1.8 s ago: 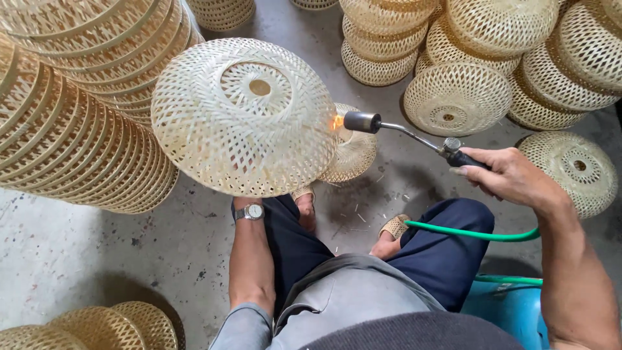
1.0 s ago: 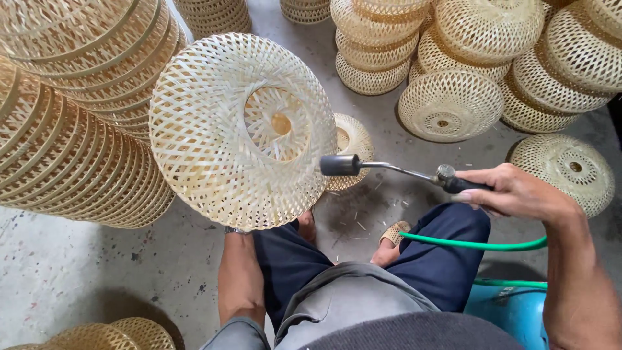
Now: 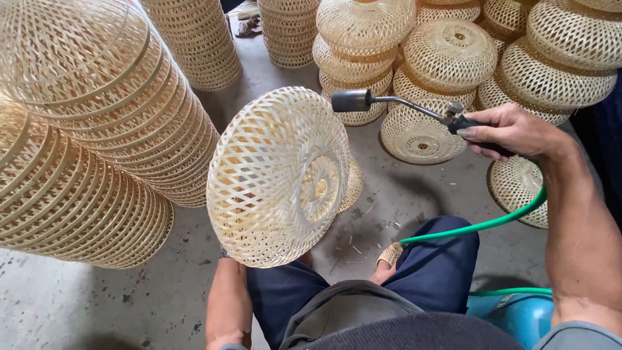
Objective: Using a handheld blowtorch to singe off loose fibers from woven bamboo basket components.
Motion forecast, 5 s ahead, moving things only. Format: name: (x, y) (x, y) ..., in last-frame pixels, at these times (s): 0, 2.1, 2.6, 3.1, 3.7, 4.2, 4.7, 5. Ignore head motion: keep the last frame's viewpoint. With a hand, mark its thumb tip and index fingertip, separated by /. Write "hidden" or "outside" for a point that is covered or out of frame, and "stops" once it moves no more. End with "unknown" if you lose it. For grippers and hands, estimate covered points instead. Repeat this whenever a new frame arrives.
blowtorch with green hose: (413, 106) hidden hidden hidden (351, 155) (353, 165) (358, 143) (355, 137)
round woven bamboo basket: (278, 177) outside outside outside stops
left hand: (230, 171)/(252, 157) (242, 313)/(208, 333) outside outside (284, 178)/(275, 171) (294, 140)/(291, 136) (291, 139)/(289, 136) (289, 138)/(287, 134)

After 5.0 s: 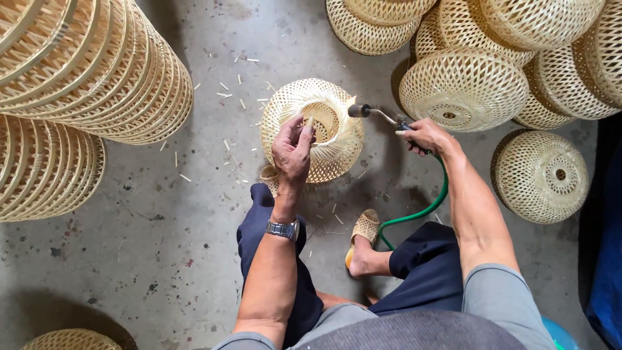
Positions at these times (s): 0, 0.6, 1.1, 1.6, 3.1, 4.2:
blowtorch with green hose: (386, 117) (361, 96) (341, 74) (301, 88) (377, 131) (375, 142)
round woven bamboo basket: (313, 130) (311, 129) (313, 128) (313, 125) (306, 132) (286, 130)
left hand: (310, 127)/(305, 116) (352, 169)/(339, 156) (348, 169)/(335, 157) (341, 167)/(330, 161) (311, 147)/(314, 139) (357, 184)/(350, 158)
right hand: (398, 133)/(408, 143) (373, 108)/(382, 115) (350, 89)/(365, 91) (314, 101)/(329, 103) (385, 157)/(394, 159) (395, 189)/(400, 166)

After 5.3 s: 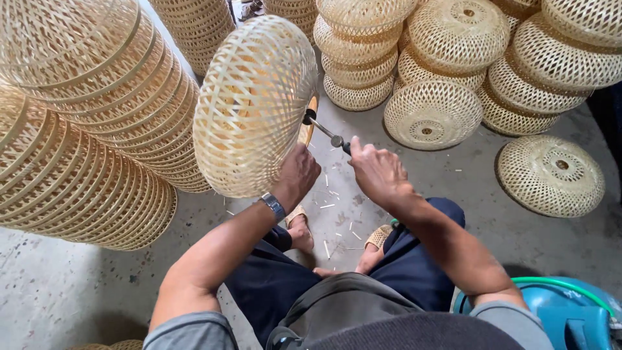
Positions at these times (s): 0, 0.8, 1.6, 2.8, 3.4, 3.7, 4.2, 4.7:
blowtorch with green hose: (327, 133) (321, 134) (320, 135) (338, 128) (341, 121) (344, 121) (335, 131) (331, 143)
round woven bamboo basket: (256, 107) (273, 80) (280, 77) (325, 91) (320, 97) (317, 115) (301, 153) (270, 157)
left hand: (310, 169)/(304, 171) (274, 159)/(270, 153) (277, 155)/(272, 153) (282, 162)/(285, 153) (286, 167)/(289, 157) (297, 172)/(296, 164) (319, 174)/(321, 158) (318, 161)/(315, 153)
right hand: (352, 160)/(359, 144) (353, 157)/(359, 148) (347, 161)/(353, 143) (365, 158)/(368, 167) (371, 155)/(360, 146) (369, 156)/(361, 152) (360, 168)/(360, 149) (357, 178)/(365, 153)

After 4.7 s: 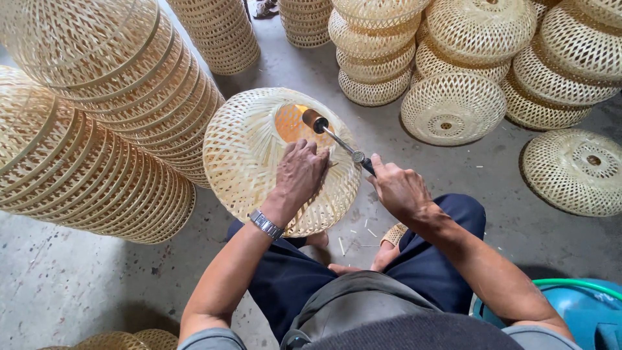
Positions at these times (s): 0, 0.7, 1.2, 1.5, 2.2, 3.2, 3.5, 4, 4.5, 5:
blowtorch with green hose: (342, 145) (328, 141) (329, 126) (333, 124) (334, 133) (327, 139) (323, 144) (317, 151) stops
round woven bamboo basket: (282, 160) (261, 138) (276, 138) (277, 137) (276, 140) (276, 114) (281, 109) (284, 110) (292, 111) (313, 107)
left hand: (329, 163)/(325, 155) (326, 175)/(320, 169) (321, 181)/(325, 157) (323, 179)/(326, 156) (327, 181)/(328, 157) (306, 188)/(311, 170) (297, 187)/(305, 167) (289, 185)/(294, 170) (295, 185)/(297, 171) (308, 186)/(312, 173)
right hand: (369, 179)/(376, 154) (360, 160)/(362, 155) (361, 151)/(360, 137) (366, 151)/(366, 132) (364, 154)/(364, 145) (364, 154)/(364, 149) (363, 161)/(363, 158) (352, 169)/(354, 160) (340, 175)/(346, 162) (338, 175)/(342, 161)

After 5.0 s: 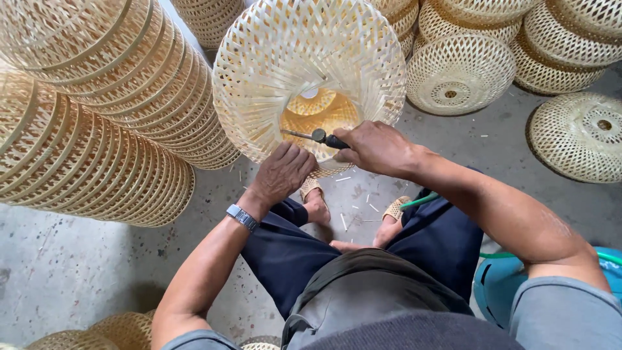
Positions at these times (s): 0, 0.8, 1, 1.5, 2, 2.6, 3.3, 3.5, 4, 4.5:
blowtorch with green hose: (313, 136) (325, 118) (325, 117) (334, 119) (326, 113) (336, 115) (342, 114) (332, 103) (345, 120) (344, 112)
round woven bamboo basket: (309, 83) (309, 105) (302, 110) (291, 103) (295, 102) (288, 108) (280, 108) (283, 115) (279, 109) (280, 107)
left hand: (307, 169)/(310, 155) (317, 175)/(308, 163) (315, 172)/(308, 163) (306, 164)/(306, 155) (310, 166)/(309, 157) (311, 164)/(308, 158) (320, 165)/(326, 147) (323, 164)/(331, 148) stops
right hand: (337, 157)/(341, 141) (356, 143)/(363, 127) (360, 141)/(363, 125) (376, 138)/(374, 129) (361, 143)/(365, 128) (375, 141)/(374, 128) (377, 139)/(377, 124) (370, 130)/(367, 104) (376, 134)/(378, 128) (380, 136)/(379, 120)

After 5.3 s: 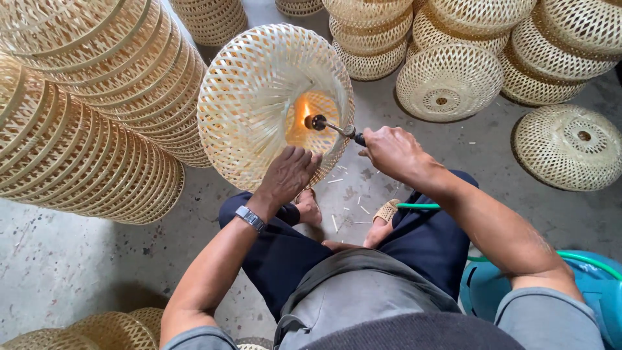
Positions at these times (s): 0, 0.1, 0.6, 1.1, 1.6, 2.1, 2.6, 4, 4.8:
blowtorch with green hose: (337, 128) (336, 109) (328, 147) (351, 151) (330, 124) (330, 135) (415, 120) (367, 145) (365, 148)
round woven bamboo basket: (275, 109) (279, 114) (313, 105) (306, 107) (305, 123) (287, 125) (249, 118) (247, 105) (232, 84)
left hand: (308, 170)/(317, 151) (309, 171)/(319, 153) (318, 182)/(333, 166) (313, 182)/(326, 168) (321, 184)/(335, 168) (309, 176)/(321, 159) (243, 107)/(239, 94) (208, 108)/(223, 95) (188, 97)/(200, 82)
right hand: (361, 149)/(372, 138) (361, 139)/(368, 126) (348, 161)/(345, 148) (380, 162)/(384, 157) (359, 142)/(351, 115) (369, 163)/(366, 134) (447, 186)/(448, 164) (392, 187)/(394, 167) (395, 194)/(392, 175)

